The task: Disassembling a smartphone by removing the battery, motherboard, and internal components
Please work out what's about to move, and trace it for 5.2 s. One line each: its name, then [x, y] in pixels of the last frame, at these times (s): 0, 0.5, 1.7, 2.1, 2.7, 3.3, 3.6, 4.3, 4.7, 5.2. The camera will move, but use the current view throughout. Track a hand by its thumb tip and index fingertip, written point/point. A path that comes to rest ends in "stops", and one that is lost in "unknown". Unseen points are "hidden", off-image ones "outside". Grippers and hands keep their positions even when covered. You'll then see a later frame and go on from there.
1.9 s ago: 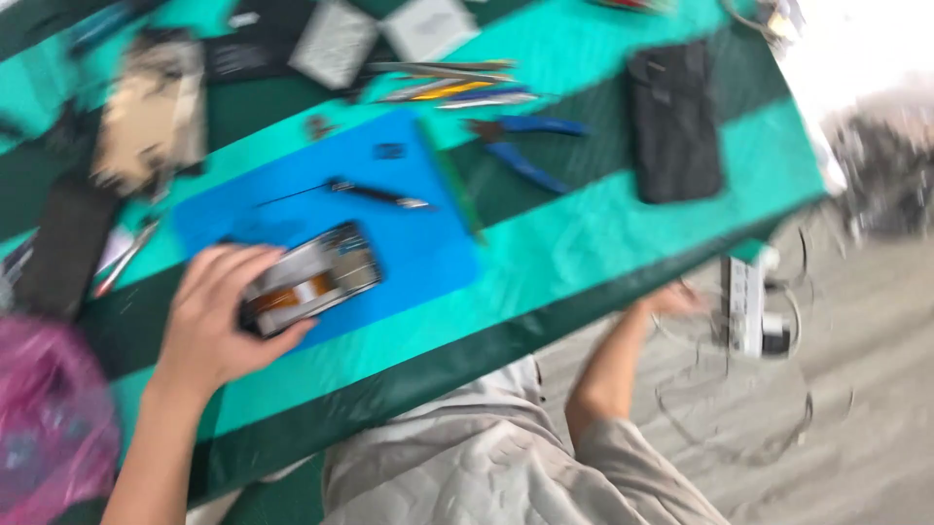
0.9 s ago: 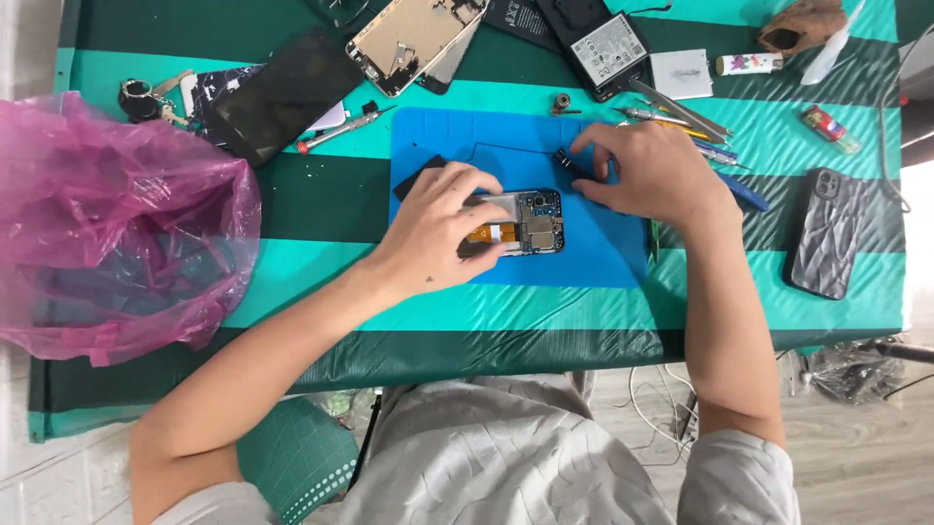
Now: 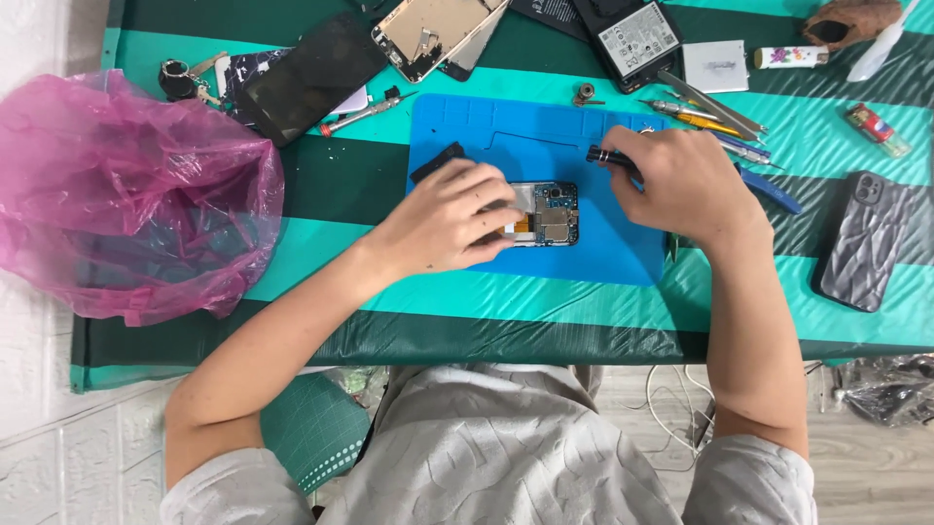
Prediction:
opened smartphone with orange flex cable: [511, 214] [507, 214] [506, 215] [508, 215] [514, 214] [535, 237] [534, 228] [515, 187] stops
left hand: [519, 239]/[512, 221] [477, 222]/[471, 205] [473, 250]/[482, 189] [469, 252]/[490, 176] [471, 247]/[514, 183] [519, 223]/[549, 218] [507, 211]/[533, 210] [485, 189]/[503, 164] stops
right hand: [621, 170]/[625, 169] [602, 168]/[597, 155] [609, 169]/[603, 140] [580, 173]/[565, 152] [580, 196]/[556, 156] [558, 171]/[568, 127] [580, 138]/[578, 133] [639, 142]/[632, 138] [645, 149]/[634, 126] [641, 148]/[640, 133]

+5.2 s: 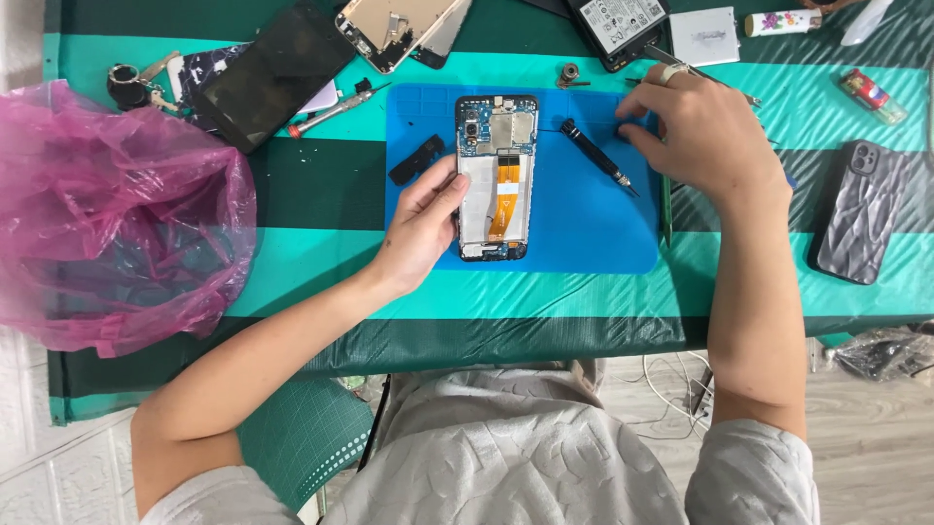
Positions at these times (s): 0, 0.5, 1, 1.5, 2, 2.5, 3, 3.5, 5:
opened smartphone with orange flex cable: [496, 178] [507, 246] [502, 256] [500, 256] [498, 216] [485, 179] [462, 155] stops
thin black antenna cable: [511, 128] [511, 128] hidden hidden hidden [606, 83] [563, 128] hidden hidden
left hand: [461, 183]/[477, 153] [502, 233]/[522, 205] [498, 240]/[516, 211] [498, 241]/[514, 211] [481, 211]/[486, 179] [457, 185]/[465, 154] [435, 170]/[440, 143] [436, 166]/[440, 135] [494, 247]/[429, 120]
right hand: [627, 129]/[625, 114] [644, 99]/[622, 92] [477, 137]/[464, 133] [460, 132]/[461, 131] outside [627, 94]/[622, 81] [600, 143]/[597, 114] [540, 175]/[540, 136] [526, 190]/[533, 134]

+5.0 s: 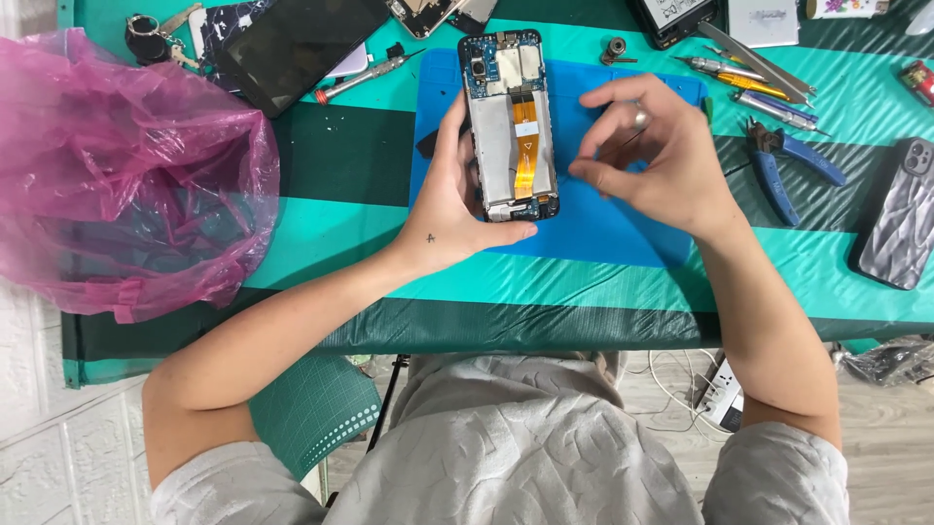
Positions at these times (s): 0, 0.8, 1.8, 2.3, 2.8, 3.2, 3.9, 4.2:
opened smartphone with orange flex cable: [509, 127] [504, 111] [505, 110] [521, 108] [525, 111] stops
left hand: [534, 227]/[474, 86] [536, 203]/[465, 76] [526, 198]/[462, 74] [511, 195]/[473, 72] [520, 200]/[479, 74] stops
right hand: [571, 168]/[585, 107] [546, 182]/[570, 119] [554, 187]/[551, 185] [564, 182]/[555, 182] [569, 185]/[554, 186] [578, 182]/[550, 191] stops

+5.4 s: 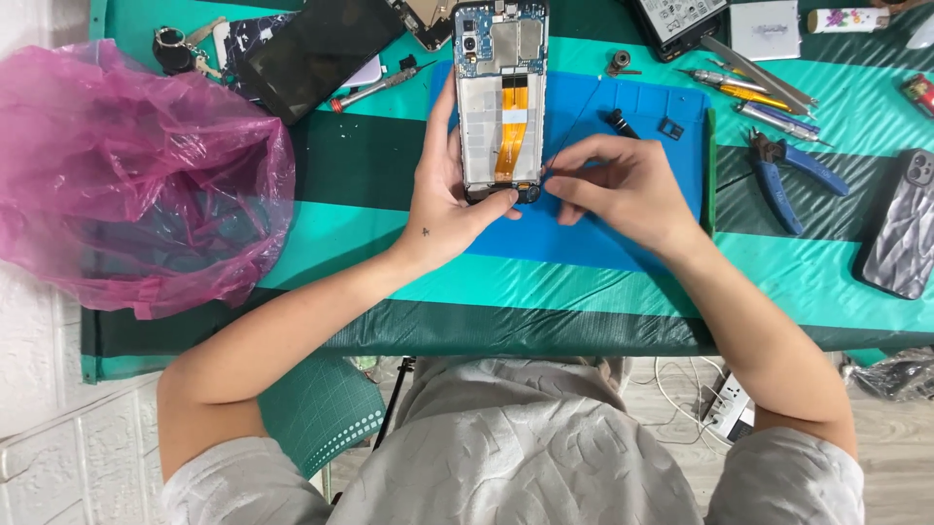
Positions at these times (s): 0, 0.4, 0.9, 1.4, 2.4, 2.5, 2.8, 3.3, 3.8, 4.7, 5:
opened smartphone with orange flex cable: [501, 102] [513, 108] [510, 107] [509, 109] [513, 110] [515, 110] [517, 109] [518, 108] [516, 108] [527, 122] [531, 126]
thin black antenna cable: [575, 121] [583, 166] [584, 163] [581, 169] [583, 169] [583, 168] [581, 163] [587, 170] [583, 167] [573, 167] [572, 163]
left hand: [519, 191]/[456, 77] [522, 194]/[467, 78] [520, 194]/[463, 73] [519, 195]/[461, 74] [525, 192]/[464, 75] [525, 191]/[464, 75] [524, 193]/[467, 75] [517, 196]/[466, 77] [520, 191]/[466, 77] [537, 203]/[485, 82] [533, 207]/[491, 85]
right hand: [548, 185]/[550, 171] [549, 183]/[550, 183] [543, 187]/[544, 186] [539, 194]/[537, 187] [538, 193]/[541, 186] [539, 193]/[542, 185] [541, 191]/[544, 184] [542, 191]/[547, 186] [542, 190]/[545, 183] [542, 185]/[549, 176] [547, 181]/[555, 175]

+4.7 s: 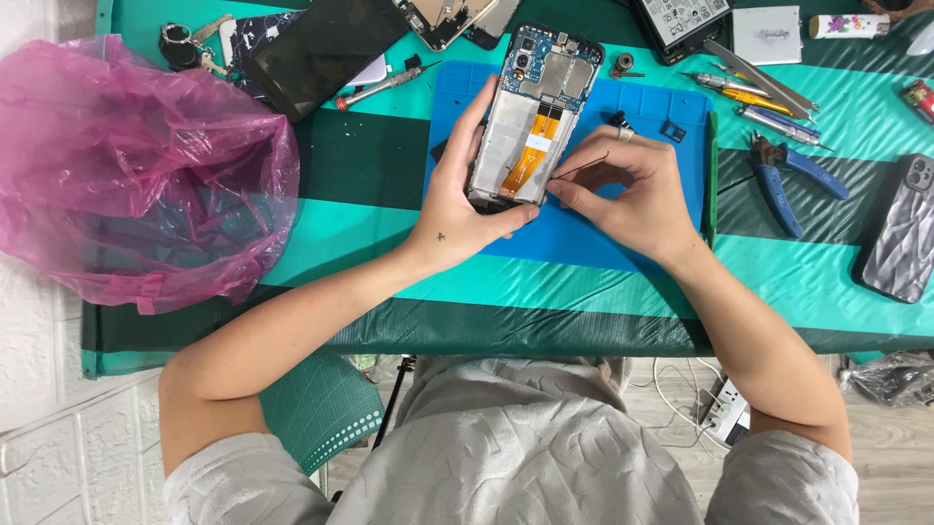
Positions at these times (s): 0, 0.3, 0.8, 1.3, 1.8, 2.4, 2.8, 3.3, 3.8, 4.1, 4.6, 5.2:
opened smartphone with orange flex cable: [533, 122] [536, 127] [537, 130] [536, 132] [529, 163] [508, 181] [502, 184] [500, 193] [500, 195] [499, 199] [500, 203] [500, 207]
thin black antenna cable: [578, 168] [577, 164] [578, 148] [578, 141] [560, 171] [553, 186] [548, 188] [543, 200] hidden hidden hidden hidden
left hand: [542, 204]/[492, 83] [538, 208]/[497, 86] [535, 209]/[500, 91] [530, 211]/[508, 128] [545, 227]/[515, 157] [529, 197]/[483, 103] [529, 184]/[498, 128] [529, 188]/[494, 148] [529, 190]/[495, 158] [531, 193]/[493, 163] [532, 194]/[496, 173] [534, 198]/[493, 178]
right hand: [547, 185]/[554, 177] [552, 181]/[560, 176] [572, 159]/[587, 159] [580, 141]/[580, 146] [566, 166]/[570, 165] [555, 188]/[564, 177] [550, 189]/[568, 168] [546, 201]/[587, 174] [543, 206]/[587, 174] [542, 213]/[589, 175] [541, 213]/[584, 182] [542, 217]/[583, 188]

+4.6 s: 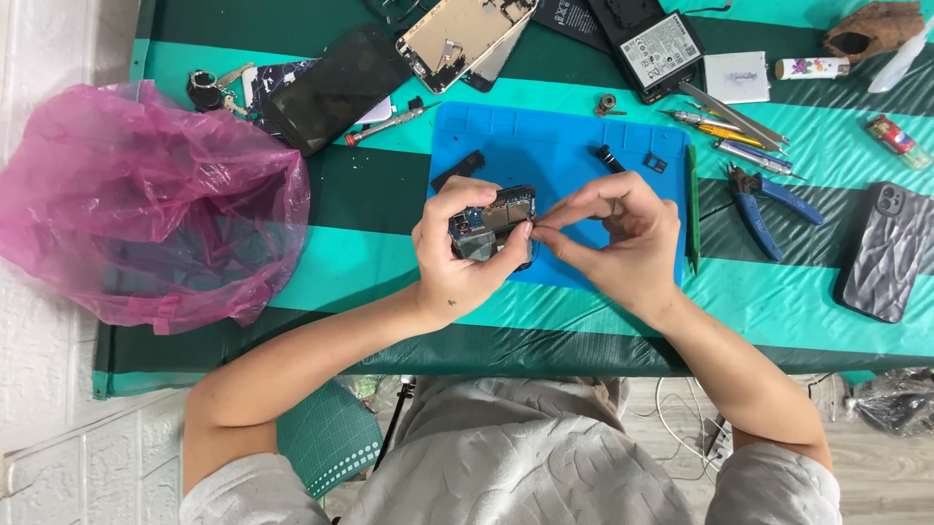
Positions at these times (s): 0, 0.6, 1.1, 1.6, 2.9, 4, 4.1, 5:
opened smartphone with orange flex cable: [493, 227] [494, 231] [493, 243] [492, 250] [536, 205] [530, 181] stops
left hand: [523, 220]/[489, 200] [524, 223]/[487, 205] [527, 233]/[493, 224] [529, 241]/[491, 238] [512, 187]/[527, 175] [506, 167]/[514, 171] [508, 167]/[514, 170] [497, 170]/[506, 179]
right hand: [533, 237]/[569, 208] [533, 241]/[569, 214] [536, 251]/[570, 224] [533, 257]/[557, 234] [568, 181]/[588, 146] [584, 156]/[593, 137] [582, 157]/[588, 139] [579, 173]/[582, 158]

